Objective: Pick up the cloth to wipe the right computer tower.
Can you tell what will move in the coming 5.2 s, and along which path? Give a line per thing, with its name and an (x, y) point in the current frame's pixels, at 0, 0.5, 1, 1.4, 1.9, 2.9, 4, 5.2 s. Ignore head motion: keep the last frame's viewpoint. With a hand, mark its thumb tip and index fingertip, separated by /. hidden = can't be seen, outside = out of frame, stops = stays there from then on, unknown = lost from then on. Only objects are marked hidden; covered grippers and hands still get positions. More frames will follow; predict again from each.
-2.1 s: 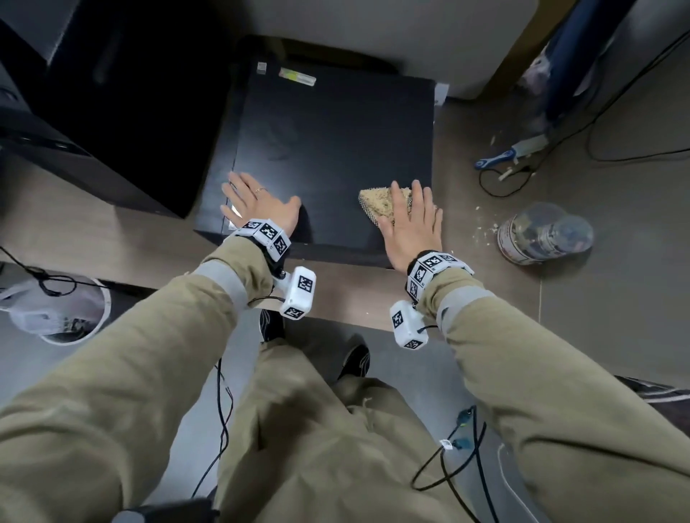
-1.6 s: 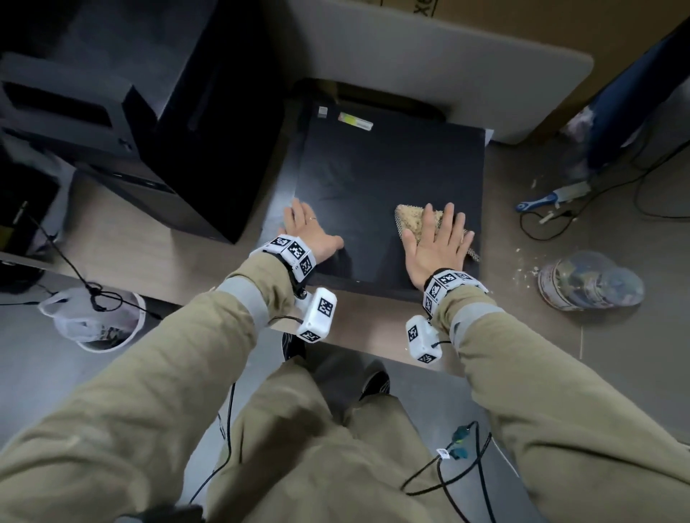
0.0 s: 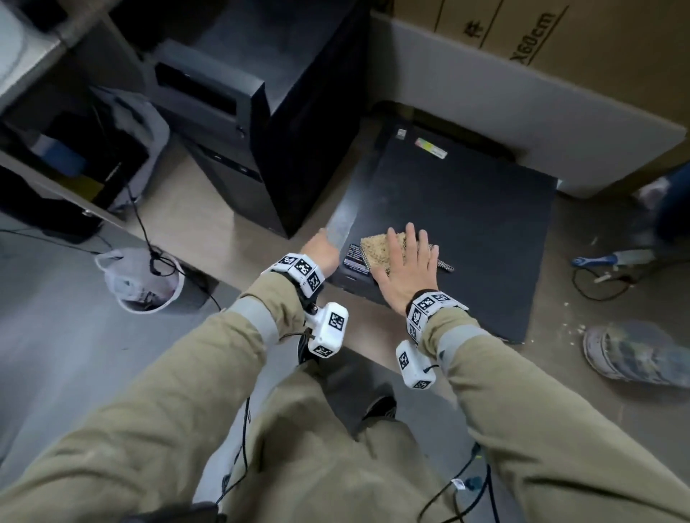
beige knitted cloth: (386, 251) (341, 207) (339, 215) (343, 261) (405, 250) (438, 143) (381, 130) (382, 150)
slim black computer tower: (447, 229) (447, 229) (447, 229) (447, 229) (447, 229) (447, 229) (447, 229) (433, 225)
left hand: (330, 251)/(329, 239) (314, 242)/(328, 241) (313, 238)/(316, 238) (317, 245)/(321, 255) (364, 224)/(335, 218) (388, 133)/(371, 172) (377, 128)/(377, 157) (403, 155)/(383, 173)
right hand: (377, 265)/(392, 232) (335, 216)/(343, 188) (325, 226)/(331, 196) (341, 273)/(341, 240) (404, 260)/(413, 229) (429, 153)/(444, 131) (387, 133)/(398, 109) (385, 128)/(405, 133)

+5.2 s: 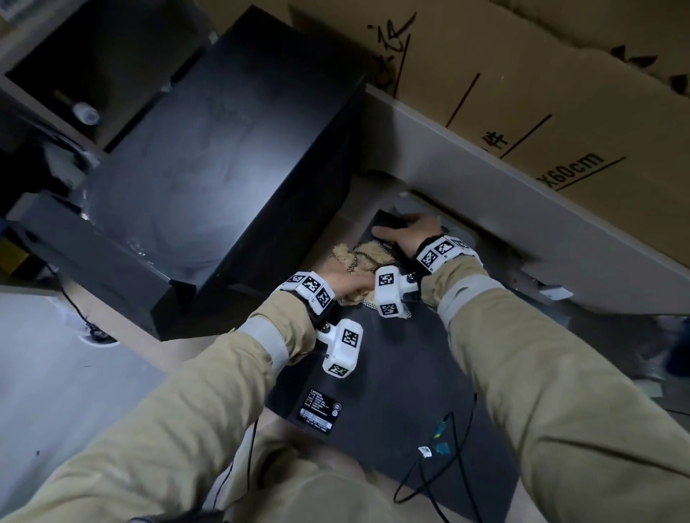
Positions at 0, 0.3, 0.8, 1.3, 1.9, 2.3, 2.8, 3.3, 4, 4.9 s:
beige knitted cloth: (363, 262) (363, 265) (391, 270) (403, 348) (358, 360) (366, 361) (400, 474) (430, 489) (357, 459) (384, 497)
slim black computer tower: (415, 356) (417, 360) (443, 363) (522, 394) (508, 451) (496, 461) (491, 483) (498, 475) (459, 375) (444, 331)
left hand: (387, 279)/(363, 286) (384, 287)/(363, 288) (415, 299)/(406, 280) (423, 395)/(402, 324) (361, 357)/(372, 369) (372, 381)/(395, 355) (435, 500)/(461, 506) (462, 500)/(434, 501) (380, 436)/(365, 439) (411, 470)/(389, 478)
right hand: (371, 231)/(398, 227) (372, 230)/(398, 232) (398, 225)/(432, 213) (411, 312)/(457, 257) (383, 478)/(459, 384) (361, 511)/(461, 444) outside/(461, 504) outside outside/(402, 451) outside/(430, 471)

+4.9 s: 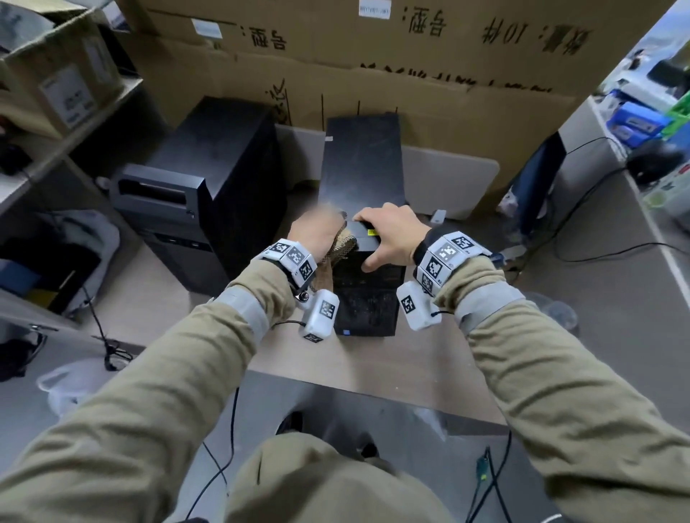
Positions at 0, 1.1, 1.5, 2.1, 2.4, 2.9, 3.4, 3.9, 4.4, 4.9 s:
beige knitted cloth: (339, 246) (356, 236) (378, 131) (370, 195) (402, 155) (381, 135) (336, 169) (342, 196) (330, 187) (416, 186)
slim black computer tower: (363, 224) (379, 228) (390, 236) (390, 236) (390, 236) (390, 236) (390, 236) (386, 230) (379, 227) (402, 239)
left hand: (341, 216)/(335, 231) (349, 193)/(356, 207) (389, 93)/(384, 86) (353, 163)/(348, 154) (360, 157)/(354, 158) (359, 147)/(343, 146) (336, 166)/(325, 167) (336, 220)/(338, 230) (321, 210)/(333, 206) (435, 207)/(392, 193)
right hand: (360, 269)/(356, 228) (359, 238)/(370, 226) (397, 121)/(396, 108) (373, 203)/(374, 182) (401, 157)/(403, 143) (380, 143)/(388, 130) (339, 157)/(346, 155) (336, 215)/(368, 229) (317, 199)/(340, 227) (402, 222)/(420, 243)

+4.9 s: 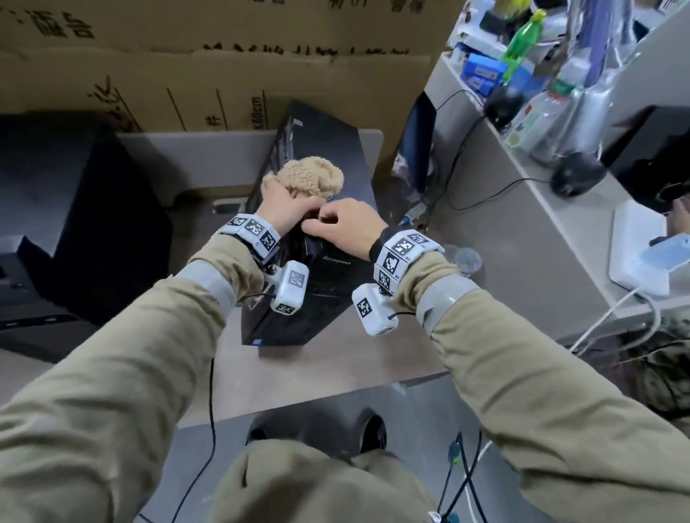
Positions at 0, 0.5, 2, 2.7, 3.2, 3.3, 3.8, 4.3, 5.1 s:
beige knitted cloth: (308, 177) (378, 188) (407, 254) (405, 263) (382, 284) (373, 286) (276, 265) (333, 265) (346, 246)
slim black computer tower: (313, 232) (337, 230) (333, 243) stops
left hand: (334, 196)/(286, 189) (392, 213)/(347, 169) (408, 277)/(395, 241) (402, 271)/(393, 268) (303, 266)/(278, 241) (279, 266)/(251, 254) (239, 267)/(238, 277) (284, 260)/(260, 259) (271, 239)/(249, 252)
right hand: (304, 222)/(330, 240) (392, 219)/(414, 238) (403, 285)/(415, 301) (414, 263)/(426, 239) (365, 287)/(387, 265) (349, 288)/(372, 266) (243, 279)/(254, 250) (303, 283)/(305, 256) (324, 262)/(335, 236)

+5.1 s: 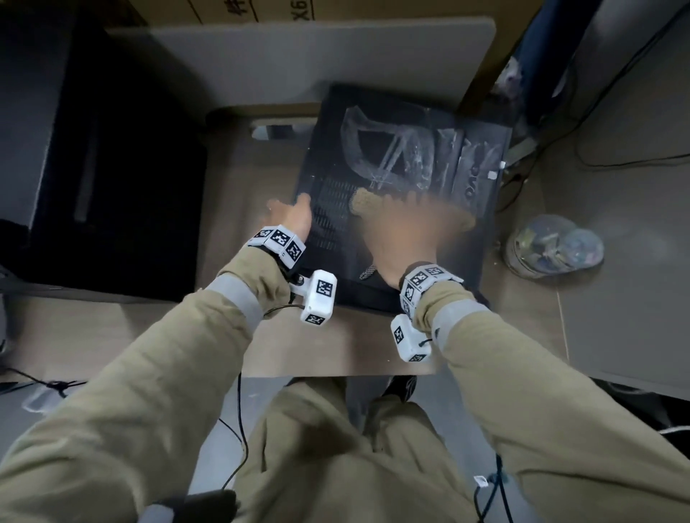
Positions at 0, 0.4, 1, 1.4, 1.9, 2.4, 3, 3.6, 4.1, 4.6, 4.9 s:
beige knitted cloth: (404, 213) (318, 177) (342, 122) (338, 102) (338, 100) (429, 115) (476, 132) (342, 133) (367, 150) (460, 169) (474, 169)
left hand: (305, 197)/(280, 207) (275, 179)/(282, 206) (298, 132)/(304, 151) (313, 101)/(321, 130) (318, 110)/(322, 132) (340, 128)/(320, 135) (341, 129)/(310, 132) (300, 137)/(309, 151) (325, 155)/(311, 159) (357, 183)/(308, 168) (363, 179)/(307, 167)
right hand: (371, 232)/(391, 196) (280, 199)/(285, 166) (303, 144)/(305, 114) (315, 112)/(316, 90) (329, 95)/(324, 78) (411, 130)/(430, 101) (456, 143)/(487, 123) (317, 162)/(328, 127) (350, 177)/(361, 141) (441, 192)/(460, 159) (461, 191)/(483, 157)

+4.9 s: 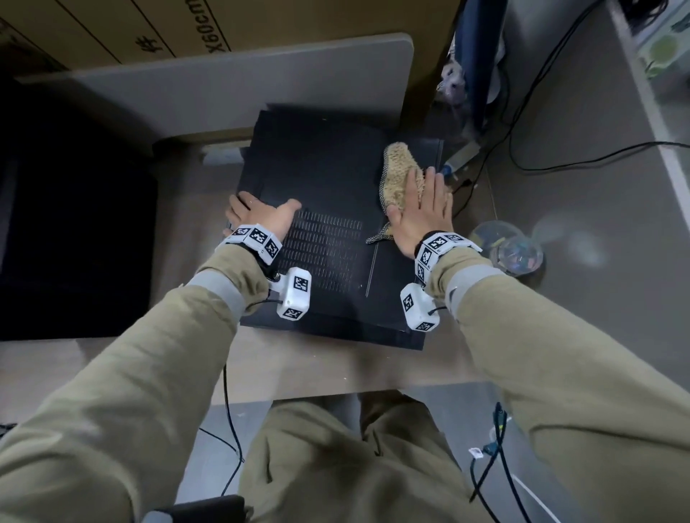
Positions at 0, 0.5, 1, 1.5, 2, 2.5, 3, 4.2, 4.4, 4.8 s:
beige knitted cloth: (406, 184) (386, 239) (317, 266) (293, 227) (343, 154) (362, 138) (310, 134) (352, 176) (293, 196) (233, 249)
left hand: (295, 204)/(241, 195) (262, 219)/(234, 216) (238, 246)/(230, 251) (241, 232)/(236, 244) (268, 197)/(244, 201) (271, 194)/(260, 222) (258, 196)/(258, 208) (243, 213)/(238, 225) (208, 223)/(226, 252) (177, 263)/(198, 282)
right hand: (395, 208)/(415, 172) (362, 259)/(391, 224) (288, 290)/(314, 253) (269, 250)/(283, 209) (320, 175)/(335, 140) (344, 139)/(363, 112) (287, 158)/(296, 123) (320, 201)/(344, 165) (266, 223)/(286, 185) (209, 271)/(214, 234)

